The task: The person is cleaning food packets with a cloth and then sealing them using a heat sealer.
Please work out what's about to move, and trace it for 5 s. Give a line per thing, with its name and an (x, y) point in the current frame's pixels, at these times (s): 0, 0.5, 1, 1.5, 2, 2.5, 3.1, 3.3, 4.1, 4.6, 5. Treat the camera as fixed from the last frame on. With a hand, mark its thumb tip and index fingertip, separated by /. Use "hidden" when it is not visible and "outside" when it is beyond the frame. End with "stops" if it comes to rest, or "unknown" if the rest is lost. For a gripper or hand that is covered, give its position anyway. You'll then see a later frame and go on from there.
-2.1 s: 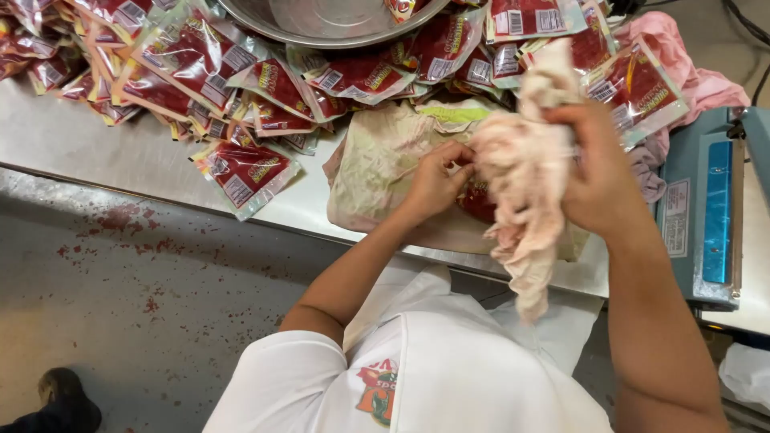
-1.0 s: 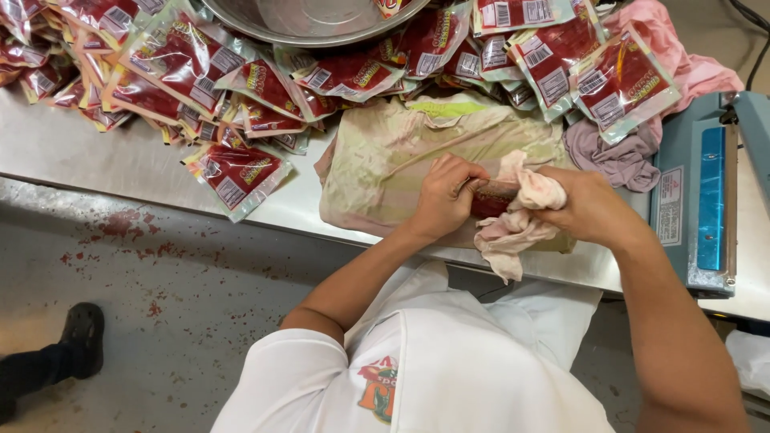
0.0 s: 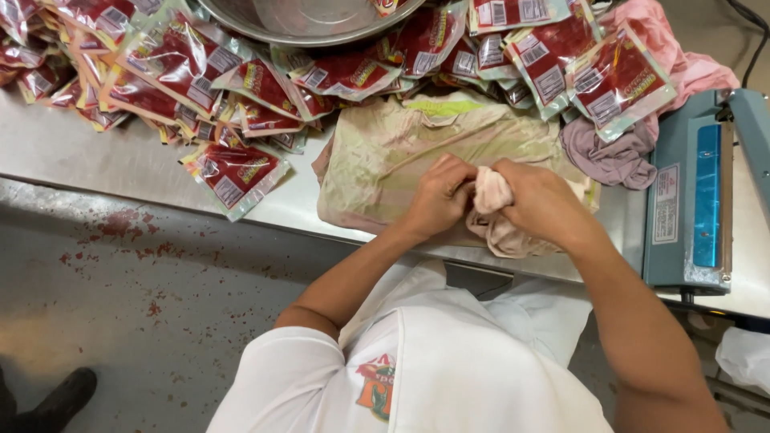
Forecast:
stained pale pink wiping cloth: (496, 210) (588, 205) (607, 161) stops
red food packet: (472, 198) (510, 201) (524, 184) (677, 279) (682, 189) (684, 184) (683, 181) (687, 175) (678, 185) stops
blue-gray heat sealer arm: (756, 144) (756, 144) (756, 144) (756, 144) (756, 144) outside outside outside (758, 168) (753, 176) (749, 179)
left hand: (478, 180)/(480, 180) (468, 178)/(476, 176) (475, 162)/(459, 128) (641, 271)/(640, 259) (664, 198)/(643, 176) (666, 190)/(645, 167) (693, 176)/(671, 160) (700, 168)/(667, 153) (666, 173)/(656, 161) stops
right hand: (497, 210)/(495, 178) (626, 206)/(621, 180) (561, 181)/(555, 185) (749, 291)/(738, 308) (754, 210)/(749, 201) outside (760, 256)/outside (759, 259)/(767, 237) unknown

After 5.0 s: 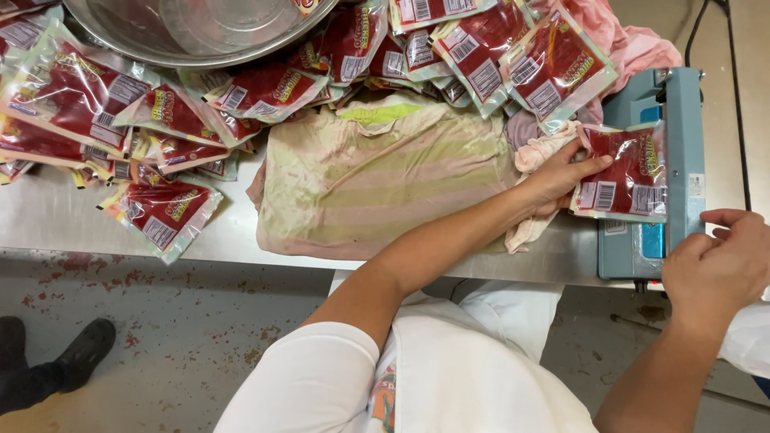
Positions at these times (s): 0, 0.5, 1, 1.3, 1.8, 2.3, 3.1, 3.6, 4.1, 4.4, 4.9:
stained pale pink wiping cloth: (539, 159) (539, 159) (539, 159) (534, 189) (442, 180) (444, 192) (448, 179) (460, 212) (465, 209) (520, 210) (536, 231)
red food packet: (623, 171) (623, 172) (544, 177) (437, 185) (408, 183) (437, 161) (432, 173) (436, 176) (437, 170) (434, 176) (431, 169)
blue-gray heat sealer arm: (686, 172) (688, 173) (710, 171) (666, 162) stops
left hand: (610, 160)/(604, 148) (614, 162)/(605, 146) (525, 171)/(530, 135) (404, 161)/(391, 137) (387, 190)/(383, 191) (382, 190)/(384, 191) (383, 191)/(381, 193) (385, 190)/(385, 193) (386, 188)/(383, 192) (386, 179)/(382, 163) (451, 213)/(448, 201)
right hand: (712, 242)/(712, 224) (715, 238)/(710, 220) (716, 198)/(711, 169) (544, 165)/(575, 130) (406, 195)/(400, 168) (405, 211)/(405, 191) (407, 176)/(407, 160) (439, 220)/(454, 202) (458, 233)/(464, 212) (506, 219)/(516, 188) (489, 220)/(502, 181)

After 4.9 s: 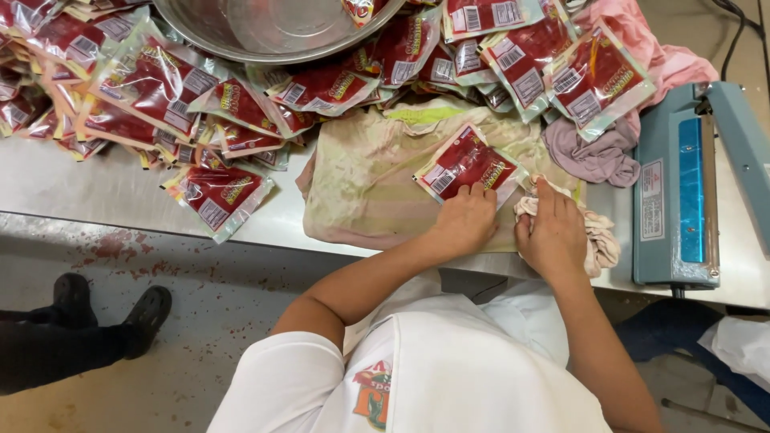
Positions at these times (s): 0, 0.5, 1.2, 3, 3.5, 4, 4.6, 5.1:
stained pale pink wiping cloth: (575, 231) (580, 230) (570, 224) (570, 224) (570, 224) (570, 224) (572, 226) (566, 200)
left hand: (487, 212)/(484, 201) (489, 196)/(486, 192) (487, 197)/(488, 201) (495, 209)/(489, 199) (494, 209)/(489, 200) (494, 210)/(489, 201) (495, 215)/(488, 205) (485, 209)/(481, 206)
right hand: (524, 221)/(540, 183) (520, 216)/(531, 197) (541, 199)/(567, 166) unknown

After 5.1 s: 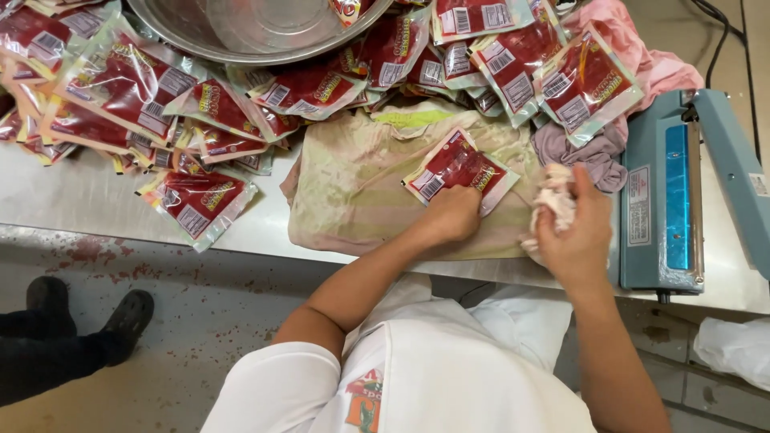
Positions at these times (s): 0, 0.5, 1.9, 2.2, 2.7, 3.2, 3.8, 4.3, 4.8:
stained pale pink wiping cloth: (556, 207) (556, 232) (525, 180) (499, 192) (535, 210) (541, 228) (538, 205) (542, 202) (578, 171)
red food packet: (461, 172) (458, 171) (458, 181) (436, 186) (459, 180) (535, 155) (564, 55) stops
red food packet: (345, 10) (345, 10) (345, 10) (345, 10) (345, 10) (345, 10) (345, 10) outside outside
left hand: (475, 214)/(471, 210) (470, 204)/(465, 207) (417, 180)/(405, 172) (413, 180)/(406, 184) (411, 176)/(404, 180) (527, 114)/(526, 125) outside unknown
right hand: (538, 212)/(570, 173) (502, 216)/(493, 189) (491, 181)/(500, 145) (435, 172)/(428, 155) (515, 216)/(511, 193) (512, 224)/(515, 201) (513, 221)/(515, 197) (513, 219)/(516, 201) (544, 190)/(559, 166)

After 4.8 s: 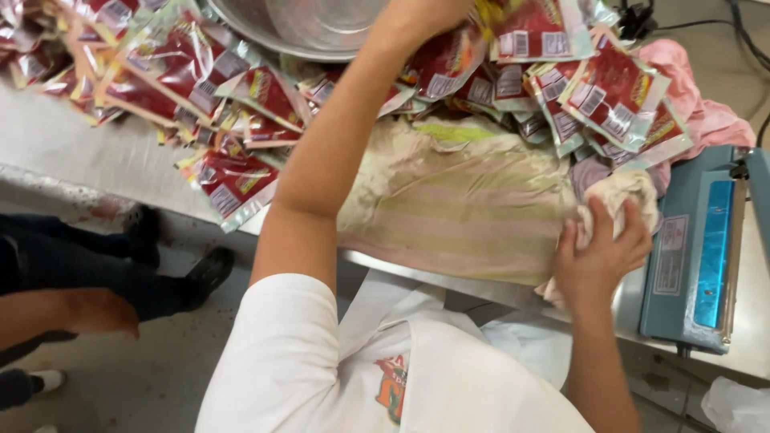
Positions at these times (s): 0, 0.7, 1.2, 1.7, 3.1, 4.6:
stained pale pink wiping cloth: (614, 210) (597, 235) (597, 235) (597, 235) (464, 246) (507, 251)
red food packet: (487, 14) (495, 244) (513, 237) (509, 250) hidden (477, 240)
left hand: (506, 4)/(519, 14) (505, 194)/(521, 186) (474, 198)/(478, 194) (465, 206)/(469, 209) (477, 208)/(471, 211) (479, 220)/(490, 218)
right hand: (573, 223)/(592, 202) (528, 233)/(531, 237) (561, 230)/(556, 239) (552, 246)/(543, 261) (465, 238)/(465, 193) (501, 241)/(501, 209)

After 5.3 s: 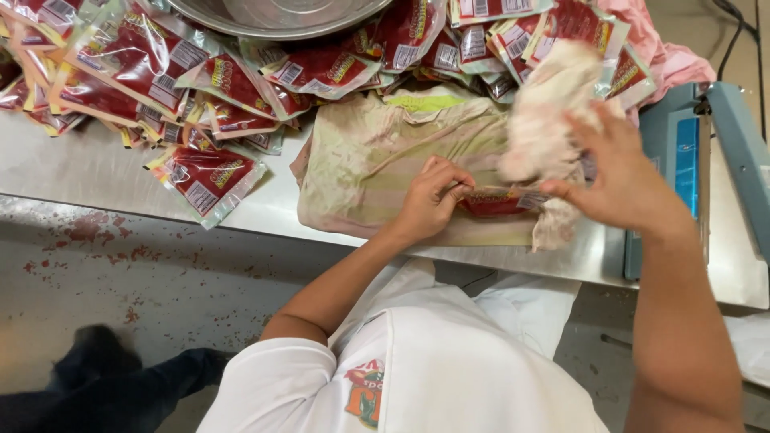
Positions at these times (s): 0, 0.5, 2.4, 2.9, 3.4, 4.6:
red food packet: (499, 200) (550, 189) (657, 177) (650, 183) stops
left hand: (466, 183)/(470, 187) (470, 178)/(489, 141) (629, 183)/(612, 158) (625, 188)/(610, 171) (625, 180)/(622, 174) (626, 177)/(630, 171)
right hand: (543, 186)/(560, 115) (595, 191)/(601, 201) unknown

